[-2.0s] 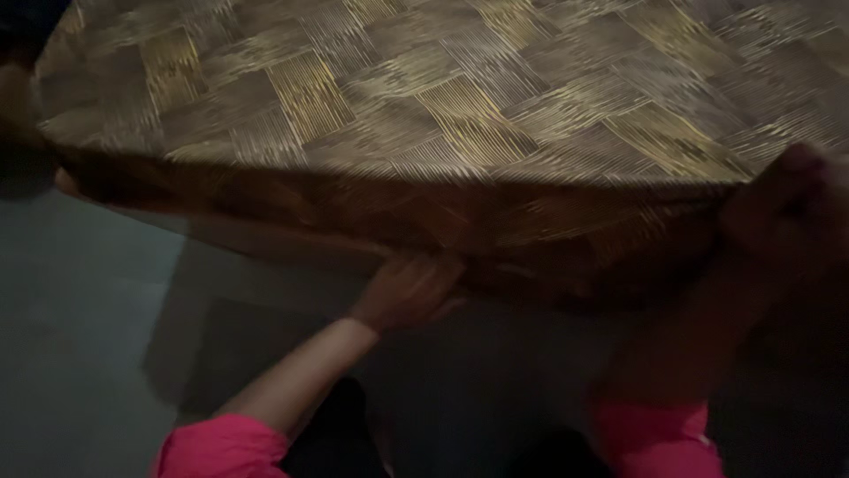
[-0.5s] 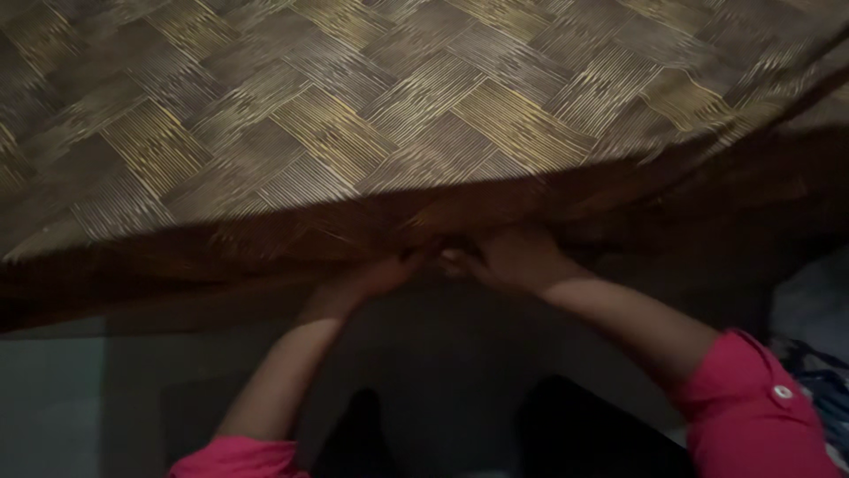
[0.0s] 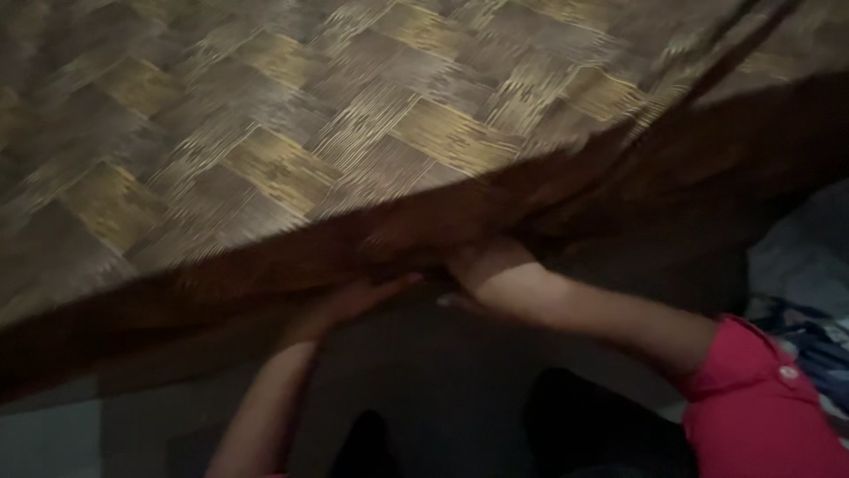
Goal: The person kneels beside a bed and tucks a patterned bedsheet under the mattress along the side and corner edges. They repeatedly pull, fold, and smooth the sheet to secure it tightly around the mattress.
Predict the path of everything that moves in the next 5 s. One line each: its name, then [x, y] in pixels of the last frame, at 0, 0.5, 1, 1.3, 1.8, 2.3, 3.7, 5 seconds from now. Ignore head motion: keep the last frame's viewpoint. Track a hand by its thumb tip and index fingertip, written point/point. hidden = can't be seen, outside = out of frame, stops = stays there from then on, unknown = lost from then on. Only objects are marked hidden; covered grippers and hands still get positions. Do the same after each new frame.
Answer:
brown and gold patterned bedsheet: [385, 133] [396, 123] [391, 133] [380, 144] [383, 139] [380, 126] [425, 90] outside
left hand: [413, 282]/[405, 272] [409, 268]/[391, 282] [412, 270]/[401, 251] [413, 272]/[407, 243] [416, 270]/[409, 238] [398, 266]/[386, 248] [503, 221]/[517, 189] [405, 226]/[413, 187]
right hand: [445, 302]/[434, 252] [513, 261]/[489, 255] [519, 264]/[508, 257] [504, 274]/[473, 270] [521, 280]/[510, 256] [461, 246]/[482, 220] [493, 270]/[502, 249] [564, 151]/[574, 92]

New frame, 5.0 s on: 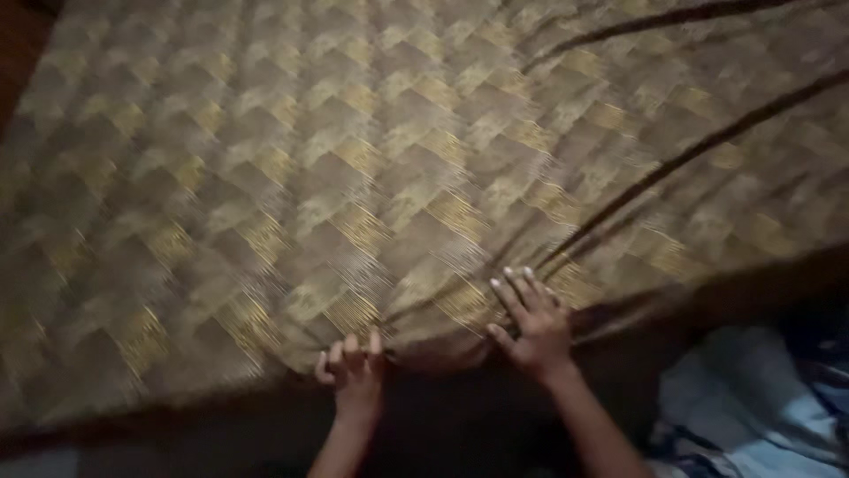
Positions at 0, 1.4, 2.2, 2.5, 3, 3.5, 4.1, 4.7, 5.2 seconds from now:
brown and gold patterned bedsheet: [418, 173] [400, 168] [440, 151] [482, 160] [464, 196] [449, 222] [428, 255] [421, 259] [422, 240]
left hand: [368, 356]/[375, 331] [399, 369]/[372, 323] [385, 366]/[370, 327] [380, 356]/[365, 319] [398, 357]/[379, 329] [475, 353]/[436, 348] [492, 355]/[440, 352] [516, 361]/[498, 351] [521, 349]/[499, 338]
right hand: [488, 322]/[498, 279] [459, 340]/[478, 279] [481, 337]/[480, 278] [489, 342]/[482, 277] [514, 312]/[536, 273] [506, 318]/[527, 297] [491, 302]/[529, 293] [496, 302]/[540, 302] [501, 330]/[523, 317]

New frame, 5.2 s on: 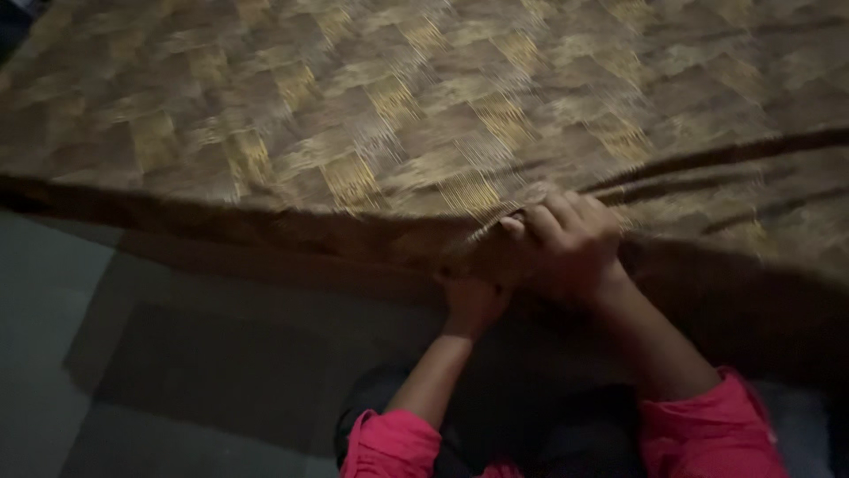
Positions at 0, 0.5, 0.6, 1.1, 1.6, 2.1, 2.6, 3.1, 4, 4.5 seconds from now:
brown and gold patterned bedsheet: [458, 133] [477, 143] [479, 139] [509, 141] [523, 151] [516, 159] [521, 167] [520, 157] [527, 151] [520, 150]
left hand: [514, 279]/[496, 266] [525, 286]/[511, 244] [525, 288]/[505, 243] [518, 277]/[487, 239] [518, 278]/[489, 239] [522, 276]/[491, 239] [515, 272]/[525, 258] [536, 259]/[558, 252] [554, 264]/[569, 258] [532, 245]/[548, 239]
right hand: [508, 226]/[533, 219] [552, 314]/[545, 283] [544, 322]/[541, 292] [527, 298]/[533, 277] [539, 356]/[530, 323] [528, 310]/[542, 293] [521, 289]/[538, 283] [564, 347]/[575, 317] [585, 343]/[611, 303] [575, 291]/[590, 274]

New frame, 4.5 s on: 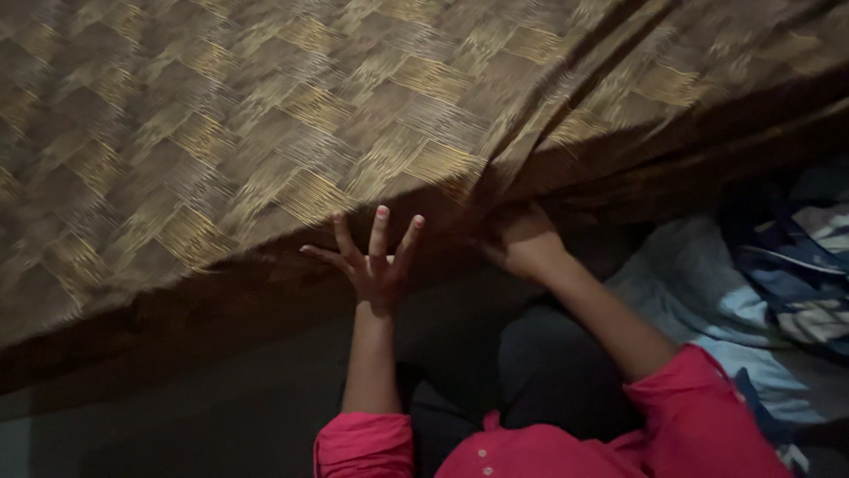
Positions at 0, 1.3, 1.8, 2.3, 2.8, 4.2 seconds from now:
brown and gold patterned bedsheet: [365, 139] [399, 112] [409, 104] [444, 93] [485, 80] [520, 21]
left hand: [413, 224]/[420, 214] [419, 225]/[424, 211] [425, 213]/[403, 185] [426, 247]/[373, 179] [541, 209]/[552, 189] [621, 144]/[622, 128]
right hand: [478, 246]/[487, 224] [468, 272]/[489, 257] [553, 241]/[548, 245] [600, 216]/[592, 214] [601, 210]/[610, 210] [816, 62]/[811, 31]

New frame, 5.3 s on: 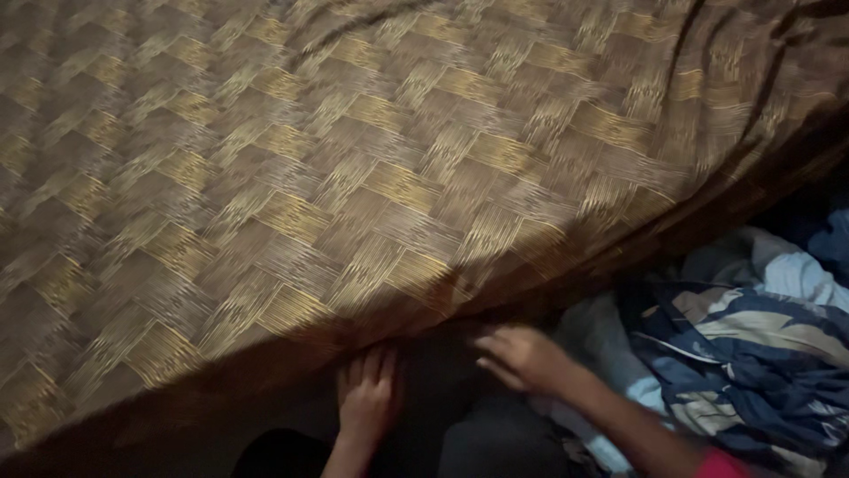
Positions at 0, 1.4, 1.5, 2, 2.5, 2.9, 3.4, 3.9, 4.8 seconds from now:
brown and gold patterned bedsheet: [365, 173] [337, 212] [345, 212] [355, 231] [285, 245] [274, 235] [301, 215] [296, 221] [231, 277]
left hand: [400, 372]/[392, 349] [400, 296]/[373, 284] [406, 296]/[377, 287] [418, 297]/[387, 287] [385, 273]/[379, 282] [378, 278]/[372, 292] [378, 275]/[373, 288] [407, 298]/[384, 289] [262, 449]/[240, 425]
right hand: [483, 363]/[477, 339] [415, 391]/[411, 362] [415, 394]/[405, 360] [418, 386]/[407, 350] [392, 376]/[398, 342] [379, 332]/[395, 314] [413, 387]/[439, 347] [467, 345]/[481, 304] [401, 393]/[389, 364]

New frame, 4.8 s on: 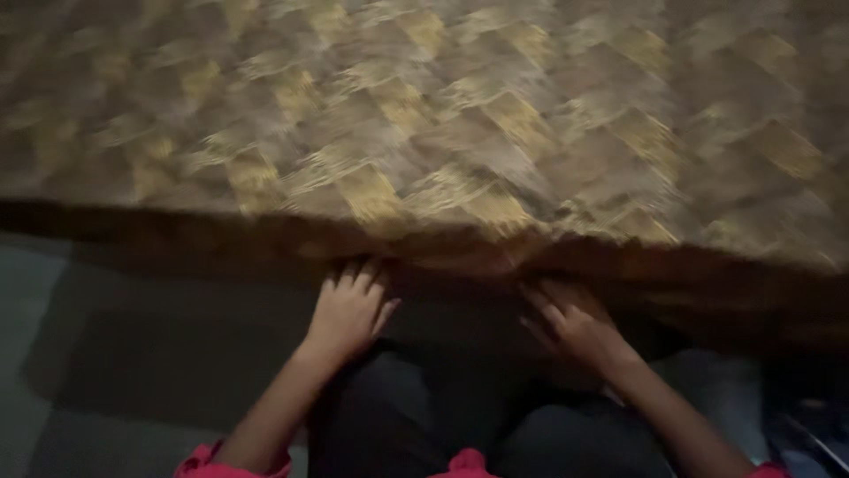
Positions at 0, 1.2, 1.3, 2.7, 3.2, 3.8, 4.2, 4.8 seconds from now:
brown and gold patterned bedsheet: [438, 139] [372, 145] [368, 139] [342, 101] [431, 110] [482, 131] [480, 123] [403, 133]
left hand: [398, 302]/[388, 273] [337, 290]/[323, 266] [336, 290]/[323, 268] [286, 267]/[246, 199] [394, 207]/[381, 152] [455, 281]/[463, 263] [463, 294]/[461, 257] [401, 285]/[395, 258]
right hand: [532, 322]/[533, 290] [438, 331]/[425, 288] [435, 330]/[428, 283] [431, 287]/[421, 215] [499, 260]/[511, 186] [530, 299]/[520, 274] [522, 303]/[518, 280] [483, 300]/[480, 273]

